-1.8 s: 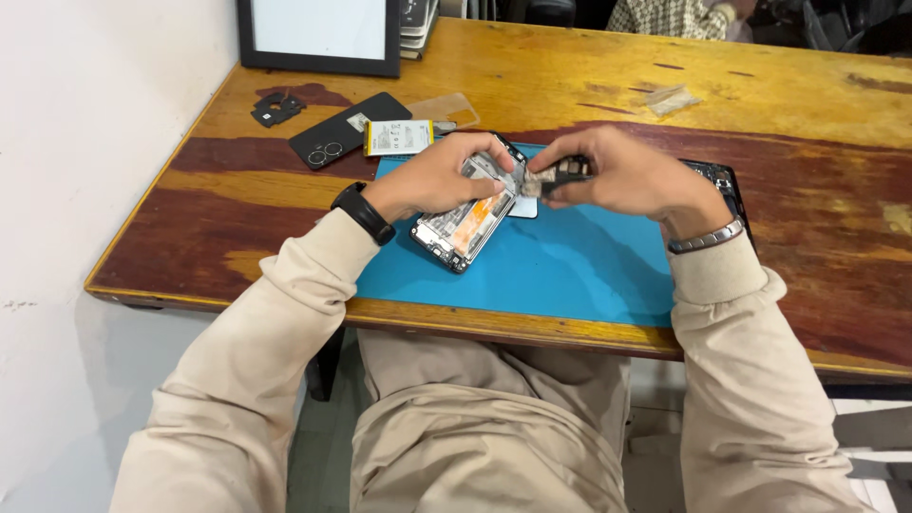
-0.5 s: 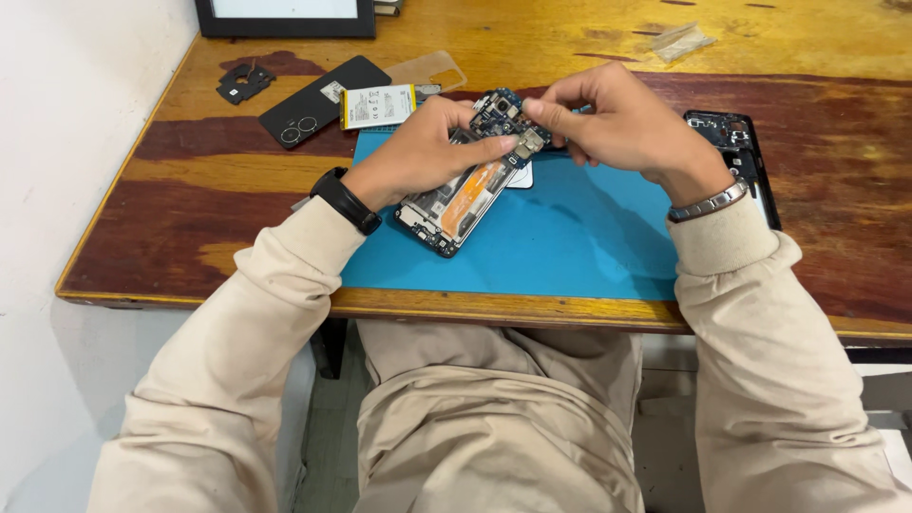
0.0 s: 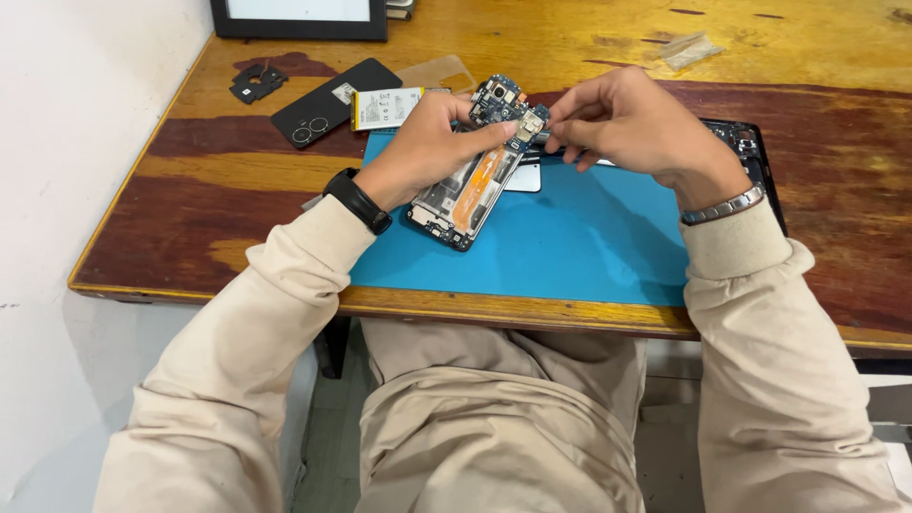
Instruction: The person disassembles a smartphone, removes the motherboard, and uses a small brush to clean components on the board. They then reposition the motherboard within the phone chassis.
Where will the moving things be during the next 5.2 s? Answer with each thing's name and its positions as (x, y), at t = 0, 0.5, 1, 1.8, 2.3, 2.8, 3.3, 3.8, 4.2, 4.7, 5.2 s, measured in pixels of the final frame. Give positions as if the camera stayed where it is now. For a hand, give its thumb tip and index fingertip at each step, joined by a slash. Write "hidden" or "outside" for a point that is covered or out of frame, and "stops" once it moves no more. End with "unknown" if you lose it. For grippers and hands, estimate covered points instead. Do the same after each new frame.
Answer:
blue phone motherboard: (507, 110) (496, 103) (497, 112) (491, 105) (496, 87) (485, 90) (482, 150) (485, 142) (478, 162) (471, 145) (473, 163)
phone chassis with orange flex cable: (466, 182) (470, 175) (473, 174) (475, 171) (476, 170) (481, 169) (456, 216) stops
left hand: (512, 130)/(503, 148) (520, 124)/(515, 116) (516, 123)/(493, 125) (517, 123)/(510, 122) (504, 102)/(499, 95) (506, 96)/(493, 68) (506, 144)/(481, 148) (503, 131)/(494, 119) (491, 198)/(520, 148) (487, 180)/(495, 149) (480, 191)/(493, 161)
right hand: (558, 126)/(548, 128) (547, 108)/(539, 112) (547, 117)/(544, 121) (538, 112)/(538, 116) (540, 118)/(538, 115) (539, 123)/(541, 125) (526, 194)/(518, 195) (517, 177)/(515, 183) (519, 185)/(506, 184) (524, 173)/(522, 162) (521, 180)/(522, 165)

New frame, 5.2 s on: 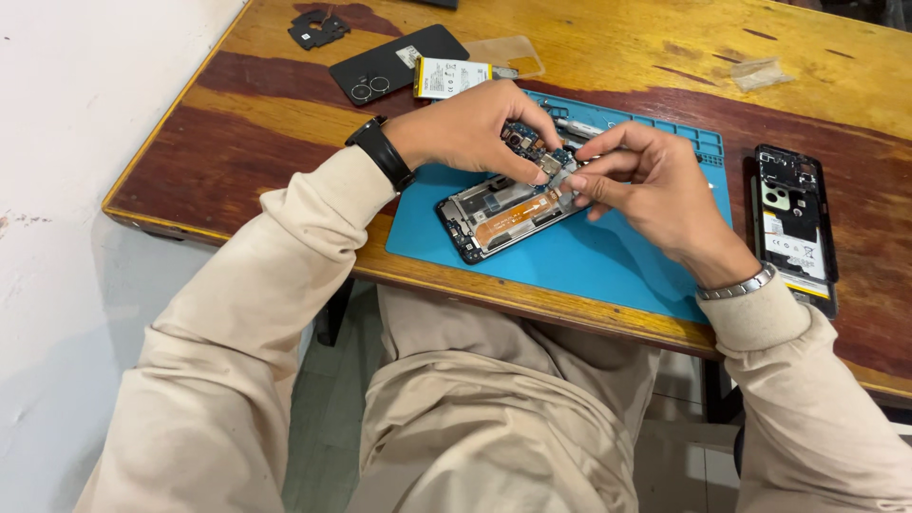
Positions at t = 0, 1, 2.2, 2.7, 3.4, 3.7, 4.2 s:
blue phone motherboard: (533, 152) (559, 151) (541, 148) stops
left hand: (537, 183)/(553, 155) (559, 166)/(576, 145) (551, 164)/(548, 157) (550, 166)/(550, 156) (562, 158)/(551, 156) stops
right hand: (579, 178)/(582, 163) (578, 181)/(569, 183) (582, 165)/(574, 170) stops

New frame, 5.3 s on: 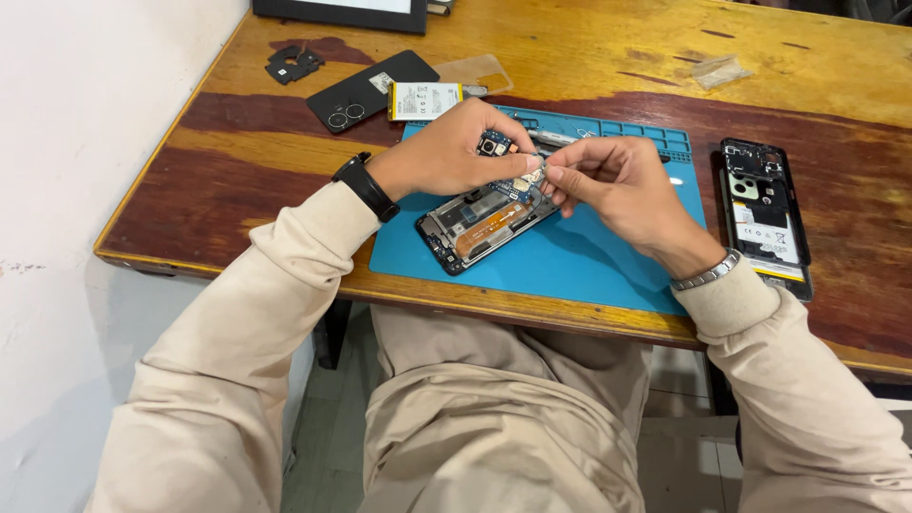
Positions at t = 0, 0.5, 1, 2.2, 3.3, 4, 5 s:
right hand: (554, 172)/(545, 172) (552, 173)/(545, 175) (554, 167)/(546, 173) (553, 171)/(561, 152) (551, 176)/(544, 172) stops

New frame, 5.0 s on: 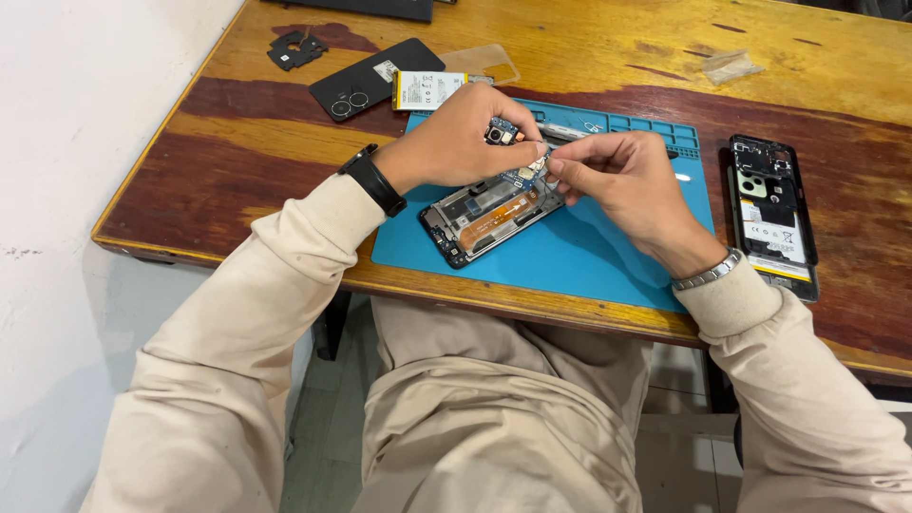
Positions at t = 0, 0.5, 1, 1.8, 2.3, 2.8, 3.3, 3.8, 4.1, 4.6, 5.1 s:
right hand: (557, 165)/(550, 162) (558, 163)/(549, 163) (558, 162)/(548, 165) (560, 159)/(550, 164) (576, 147)/(563, 160) (569, 162)/(555, 153) (564, 166)/(557, 158) (564, 166)/(562, 148) stops

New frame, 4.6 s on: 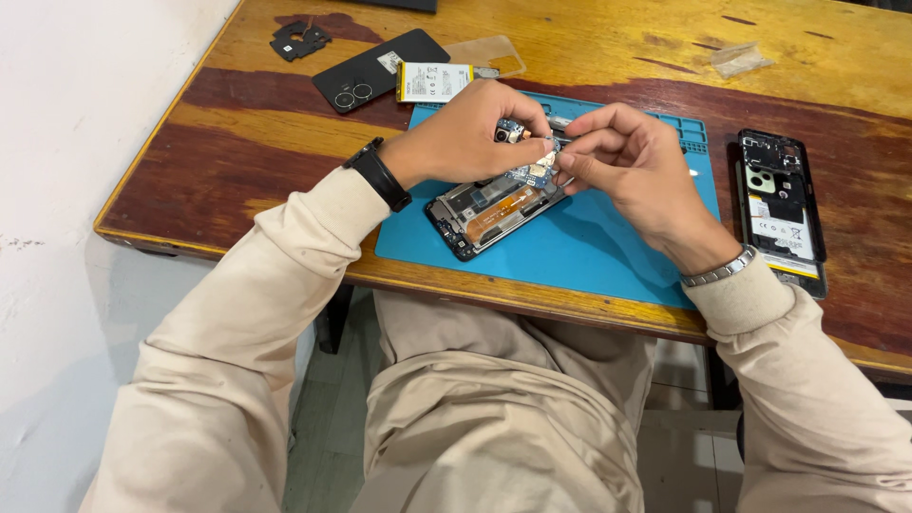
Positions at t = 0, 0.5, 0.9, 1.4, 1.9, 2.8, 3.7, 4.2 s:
left hand: (549, 154)/(541, 152) (550, 152)/(542, 154) (553, 149)/(545, 152) (553, 148)/(545, 151) (553, 144)/(546, 148) (555, 136)/(547, 141) (552, 146)/(542, 148) (555, 146)/(546, 148)
right hand: (569, 157)/(569, 133) (568, 160)/(567, 135) (567, 157)/(554, 160) (567, 159)/(559, 164) (573, 154)/(561, 156) (568, 149)/(562, 155) (565, 152)/(559, 160) (565, 153)/(557, 161)

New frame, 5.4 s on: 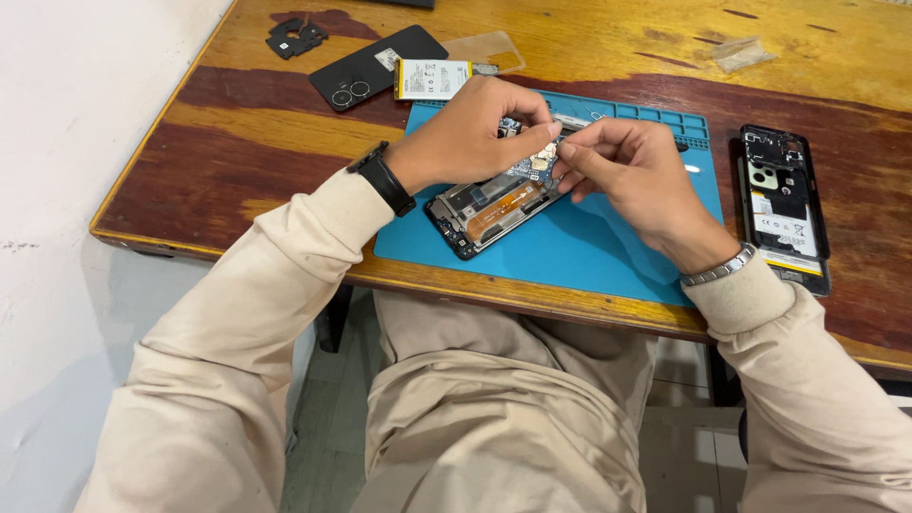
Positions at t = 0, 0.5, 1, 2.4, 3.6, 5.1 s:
left hand: (554, 132)/(541, 142) (553, 135)/(545, 146) (554, 139)/(552, 142) (552, 133)/(550, 134) (549, 140)/(544, 141) (549, 149)/(545, 146)

